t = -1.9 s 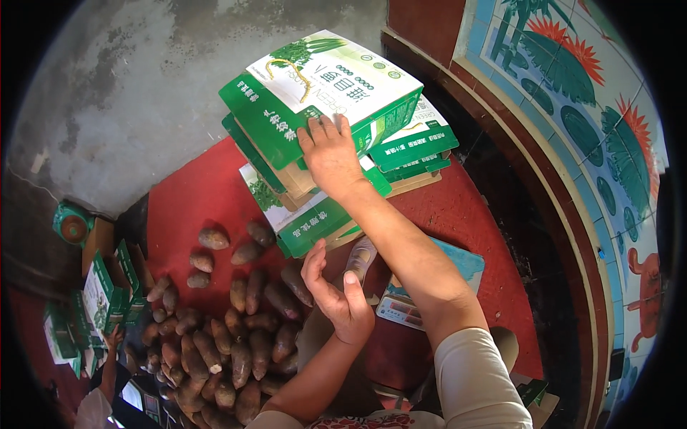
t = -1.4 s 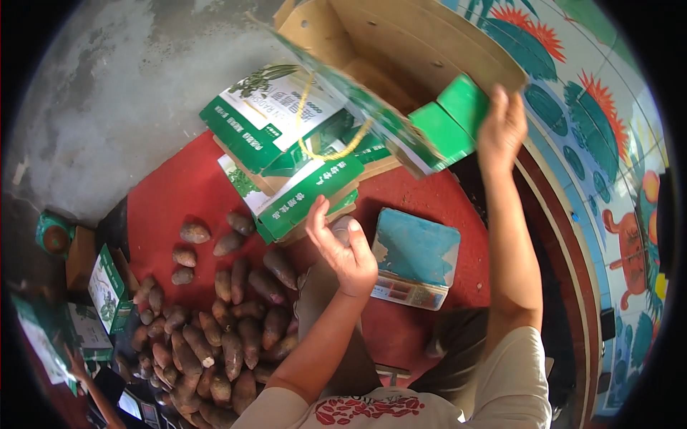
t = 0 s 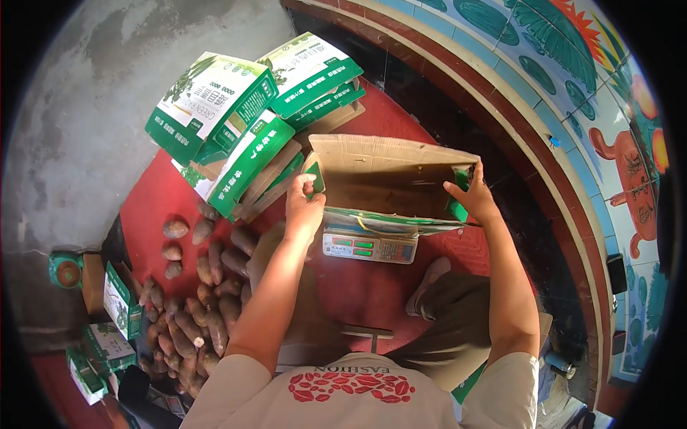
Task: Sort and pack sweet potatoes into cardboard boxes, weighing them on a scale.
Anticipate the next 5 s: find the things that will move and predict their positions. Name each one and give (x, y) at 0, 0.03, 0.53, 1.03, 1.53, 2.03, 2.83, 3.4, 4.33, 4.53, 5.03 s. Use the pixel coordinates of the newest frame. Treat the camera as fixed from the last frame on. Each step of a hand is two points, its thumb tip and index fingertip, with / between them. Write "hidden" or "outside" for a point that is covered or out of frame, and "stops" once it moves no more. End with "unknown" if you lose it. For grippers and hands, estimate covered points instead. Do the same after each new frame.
green and white cardboard box: (392, 188) (393, 186) (385, 186) (380, 186) (380, 183) (375, 183) (372, 183) (382, 185) (414, 187) (404, 182) (386, 180)
tapered reddish sweet potato: hidden hidden hidden hidden hidden hidden (283, 327) (234, 260) hidden hidden hidden
left hand: (324, 197)/(319, 178) (323, 197)/(317, 179) (325, 191)/(313, 173) (322, 179)/(310, 160) (237, 212)/(230, 199) (282, 310)/(271, 300) (292, 338)/(274, 320) (245, 272)/(230, 259) (362, 172)/(366, 172) (359, 178)/(361, 172) (343, 209)/(339, 193)
right hand: (452, 187)/(480, 164) (451, 190)/(481, 161) (441, 198)/(455, 201) (411, 221)/(415, 213) (415, 212)/(418, 208) (416, 211)/(423, 207) (413, 210)/(416, 203) (410, 212)/(410, 210) (390, 215)/(387, 212) (378, 216)/(375, 211) (396, 206)/(394, 204)

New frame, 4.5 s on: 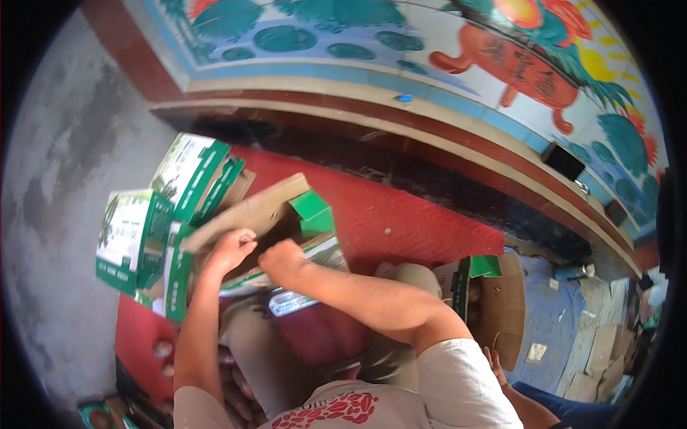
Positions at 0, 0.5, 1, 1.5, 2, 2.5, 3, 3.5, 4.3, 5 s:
yellowish brown sweet potato: (257, 387) (257, 387) (257, 387) (257, 387) (257, 387) (267, 385) (246, 373) (182, 283) hidden hidden
left hand: (255, 245)/(255, 238) (246, 279)/(237, 267) (250, 269)/(257, 265) (246, 280)/(245, 267) (258, 375)/(251, 369) (274, 378)/(269, 375) (258, 375)/(238, 372) (201, 289)/(170, 276) (244, 258)/(235, 245) (259, 345)/(253, 339)
right hand: (278, 269)/(276, 266) (286, 254)/(284, 253) (308, 239)/(306, 240) (309, 240)/(309, 239) (300, 252)/(296, 246) (303, 252)/(298, 248) (305, 251)/(301, 249) (309, 253)/(307, 253) (298, 253)/(298, 252) (304, 243)/(305, 245)

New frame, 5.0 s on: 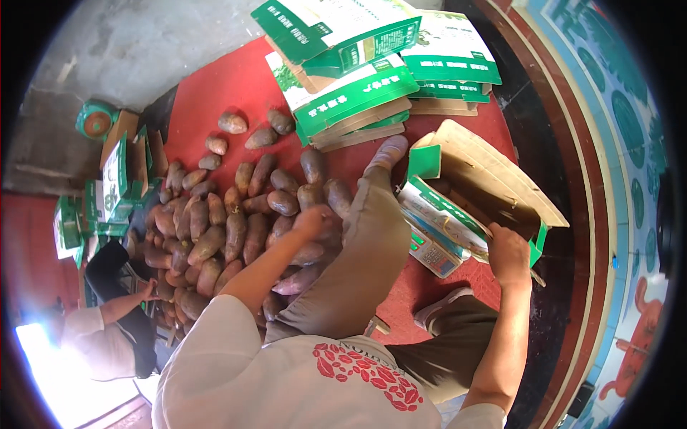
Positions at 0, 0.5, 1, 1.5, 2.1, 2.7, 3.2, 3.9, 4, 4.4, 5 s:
large dark sweet potato: hidden (345, 272) (336, 280) (342, 251) (361, 152) (468, 200) hidden hidden hidden hidden hidden
left hand: (332, 225)/(331, 215) (345, 260)/(349, 256) (356, 263)/(359, 251) (343, 274)/(339, 260) (357, 192)/(346, 152) (465, 215)/(461, 189) (479, 217)/(491, 205) (307, 260)/(307, 237) (302, 264)/(306, 242) (302, 257)/(309, 240) (309, 235)/(302, 215)
right hand: (497, 237)/(495, 238) (495, 247)/(492, 241) (495, 252)/(491, 243) (485, 249)/(485, 246) (474, 238)/(474, 233) (471, 235)/(471, 229) (474, 239)/(474, 234) (493, 234)/(490, 233) (495, 237)/(493, 236) stops

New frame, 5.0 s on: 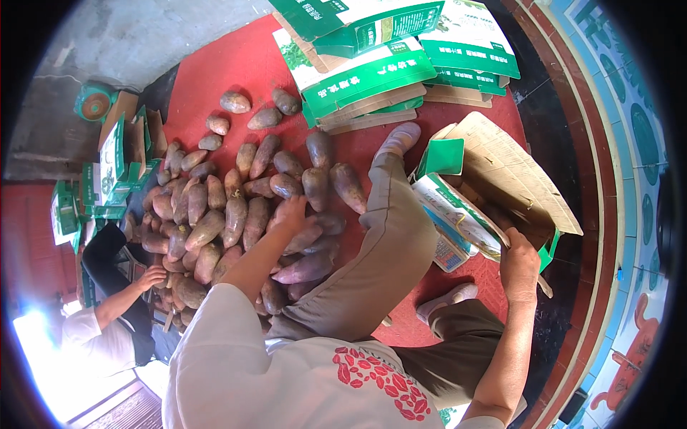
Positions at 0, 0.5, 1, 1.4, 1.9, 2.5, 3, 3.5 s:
green and white cardboard box: (492, 191) (493, 193) (499, 199) (499, 202) (500, 204) (505, 206) (493, 204) (493, 204)
long reddish brown sweet potato: (316, 188) (319, 190) (313, 196) (340, 147) (506, 197) hidden hidden hidden
left hand: (314, 222)/(307, 200) (323, 192)/(324, 167) (312, 211)/(309, 179) (327, 164)/(301, 120) (488, 204)/(505, 163) (488, 198)/(505, 177) (317, 192)/(312, 183) (292, 226)/(285, 222)
right hand: (510, 243)/(509, 242) (511, 248)/(508, 244) (501, 250)/(501, 247) (492, 243)/(500, 239) (495, 237)/(494, 229) (498, 240)/(497, 235) outside unknown

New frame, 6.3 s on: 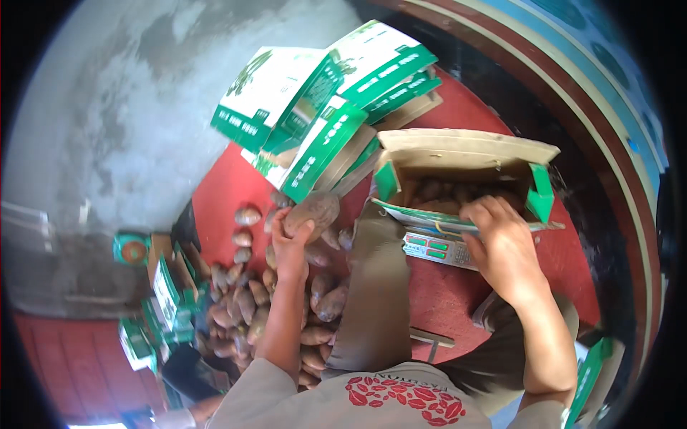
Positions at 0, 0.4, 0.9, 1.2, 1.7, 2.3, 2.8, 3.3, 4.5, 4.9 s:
plump oval sweet potato: (312, 214) (427, 175) (447, 191) stops
purple and tan sweet potato: (338, 299) (338, 299) (338, 299) (338, 299) (338, 299) (338, 299) (338, 299) (338, 299) (336, 287) (300, 213)
left hand: (317, 227)/(298, 213) (442, 197)/(434, 162) (410, 185)/(398, 154) (409, 187)/(390, 155) (414, 195)/(399, 161) (413, 190)/(396, 157) (343, 196)/(309, 172) (347, 291)/(336, 272) (344, 307)/(320, 287) (320, 231)/(281, 198)
right hand: (479, 244)/(478, 230) (474, 230)/(471, 225) outside outside (424, 428)/(432, 422) outside/(443, 428) (463, 400)/(459, 391) (485, 257)/(475, 246) (525, 203)/(524, 192) (481, 243)/(480, 235)

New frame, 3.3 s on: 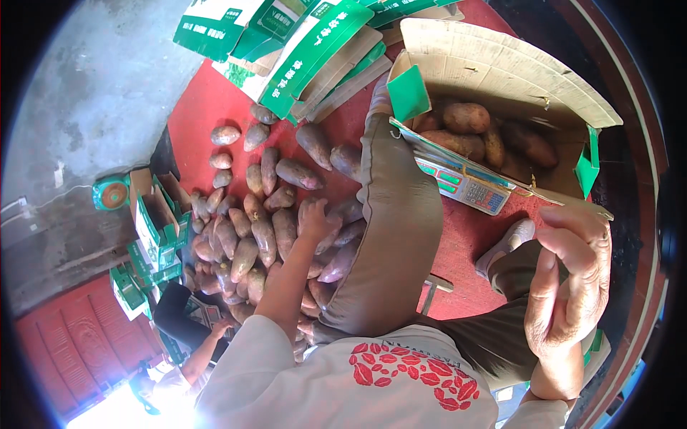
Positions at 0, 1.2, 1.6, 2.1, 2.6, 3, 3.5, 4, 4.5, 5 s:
green and white cardboard box: (496, 118) (496, 118) (500, 111) (499, 104) (496, 111) stops
purple and tan sweet potato: (327, 232) (324, 216) (271, 139) (541, 124) (527, 135) (516, 143) (503, 153) stops
purple sweet potato: (338, 264) hidden hidden hidden hidden hidden (353, 257) (357, 252) (303, 238) (324, 224)
left hand: (338, 221)/(325, 200) (335, 239)/(307, 215) (301, 161)/(247, 120) (512, 152)/(525, 83) (482, 101)/(500, 61) (322, 199)/(319, 186) (354, 260)/(347, 239) (360, 266)/(345, 235) (311, 233)/(279, 232) (362, 216)/(361, 190)
right hand: (548, 246)/(546, 232) (593, 175)/(596, 161) (516, 198)/(518, 189) (497, 193)/(499, 181) (502, 183)/(503, 177) (521, 182)/(518, 181) (531, 187)/(528, 188) (525, 184)/(525, 185) stops

